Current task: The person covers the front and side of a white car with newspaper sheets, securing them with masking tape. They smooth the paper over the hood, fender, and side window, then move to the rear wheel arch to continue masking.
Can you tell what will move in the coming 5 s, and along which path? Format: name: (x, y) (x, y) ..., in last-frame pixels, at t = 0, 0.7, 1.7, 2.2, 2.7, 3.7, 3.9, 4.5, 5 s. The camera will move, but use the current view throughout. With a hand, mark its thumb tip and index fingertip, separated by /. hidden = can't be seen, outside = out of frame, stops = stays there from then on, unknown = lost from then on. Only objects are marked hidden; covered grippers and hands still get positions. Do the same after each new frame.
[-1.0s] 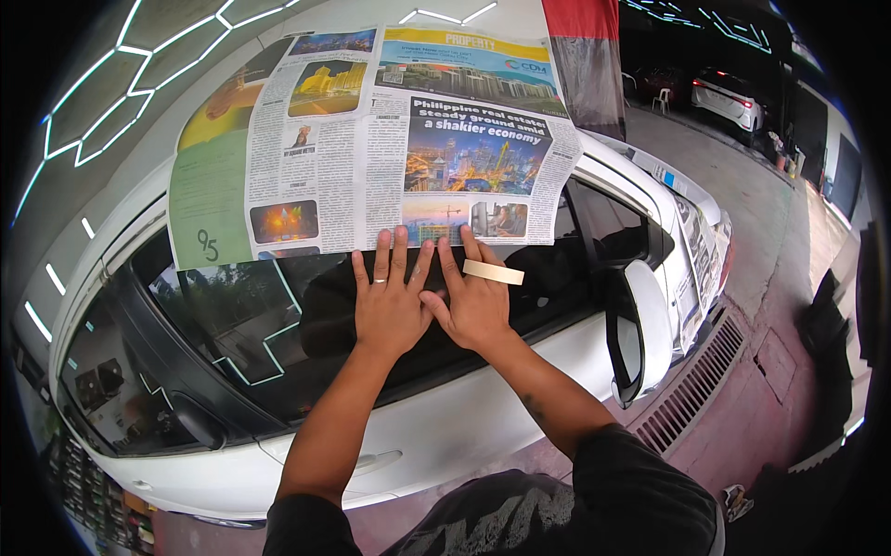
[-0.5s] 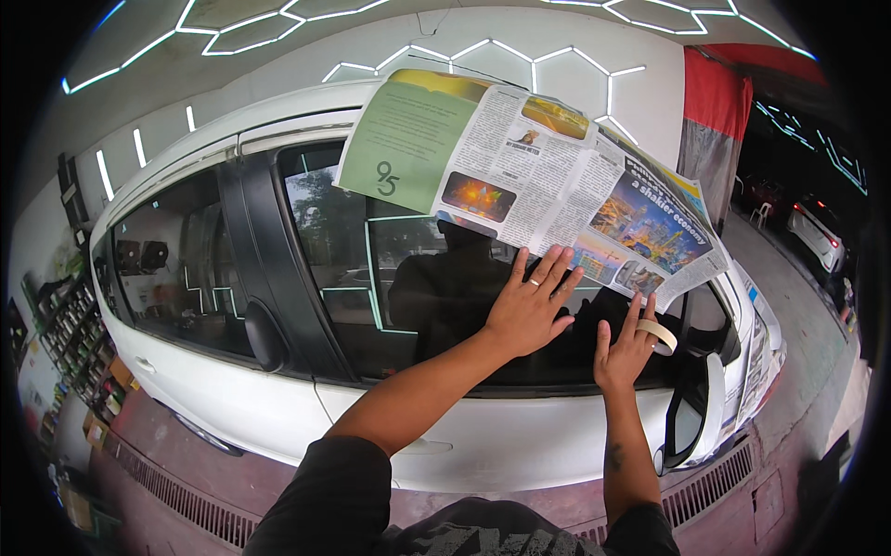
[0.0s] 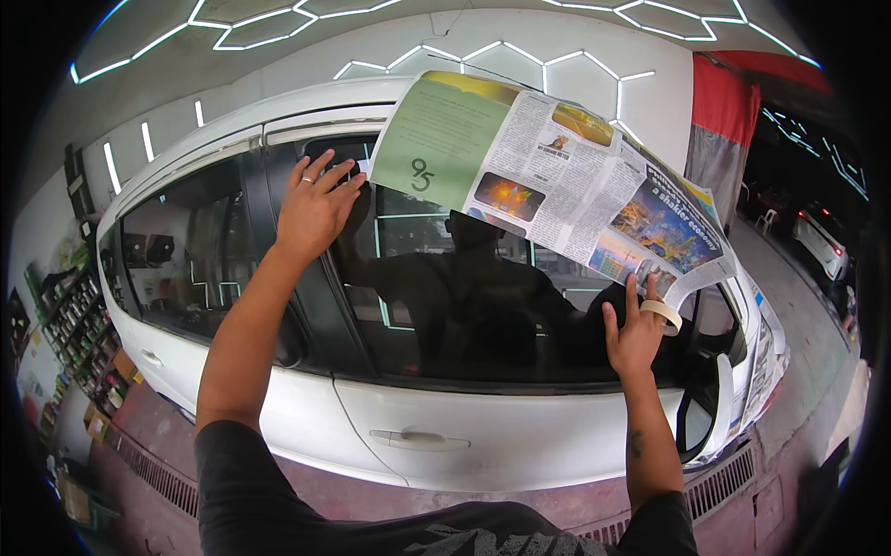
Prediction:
newspaper sheet with green advert and taped edge: (550, 181) (579, 192) (649, 245) (705, 547) outside (791, 495) (792, 480) (786, 458) (781, 423)
roll of masking tape: (661, 316) (653, 316) (530, 219) (662, 555) (761, 525) hidden (823, 469) (817, 448) (790, 462)
left hand: (352, 196)/(365, 171) (353, 184)/(365, 168) (271, 237)/(259, 184) unknown
right hand: (610, 306)/(634, 275) (593, 319)/(618, 287) (436, 336)/(471, 332) outside outside (799, 508)/(796, 509) (806, 480)/(801, 481) (800, 457)/(798, 460) (765, 480)/(765, 479)

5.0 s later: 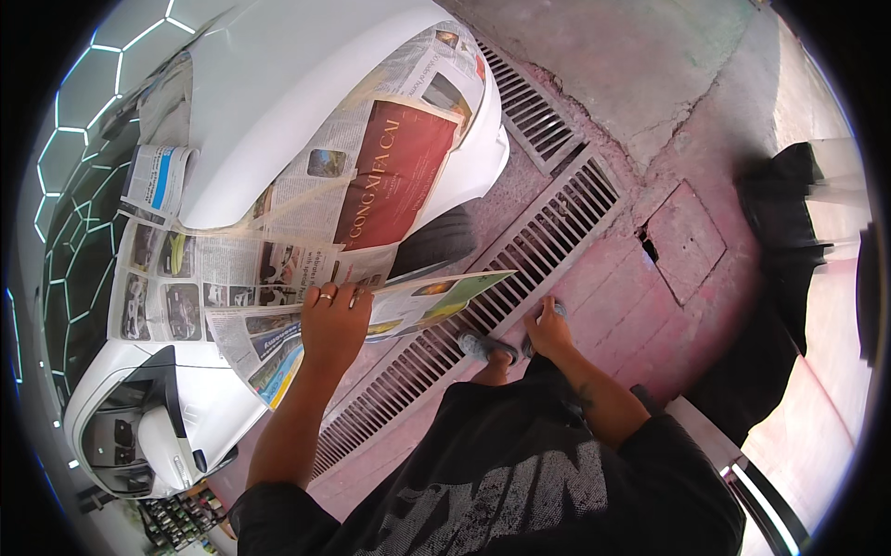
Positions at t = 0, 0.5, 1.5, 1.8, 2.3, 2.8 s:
newspaper sheet with green advert and taped edge: (379, 311) (401, 273) (411, 301) (411, 305) (410, 308) (415, 299)
roll of masking tape: (551, 310) (536, 247) (493, 253) (481, 255) stops
left hand: (363, 301)/(361, 294) (395, 285)/(400, 277) (398, 322)/(399, 312) (390, 328)/(397, 314) (385, 333)/(396, 316) (400, 320)/(406, 306)
right hand: (528, 316)/(544, 300) (532, 266)/(521, 255) (476, 189)/(496, 179) (477, 183)/(498, 179) (478, 190)/(507, 177) (469, 200)/(469, 189)

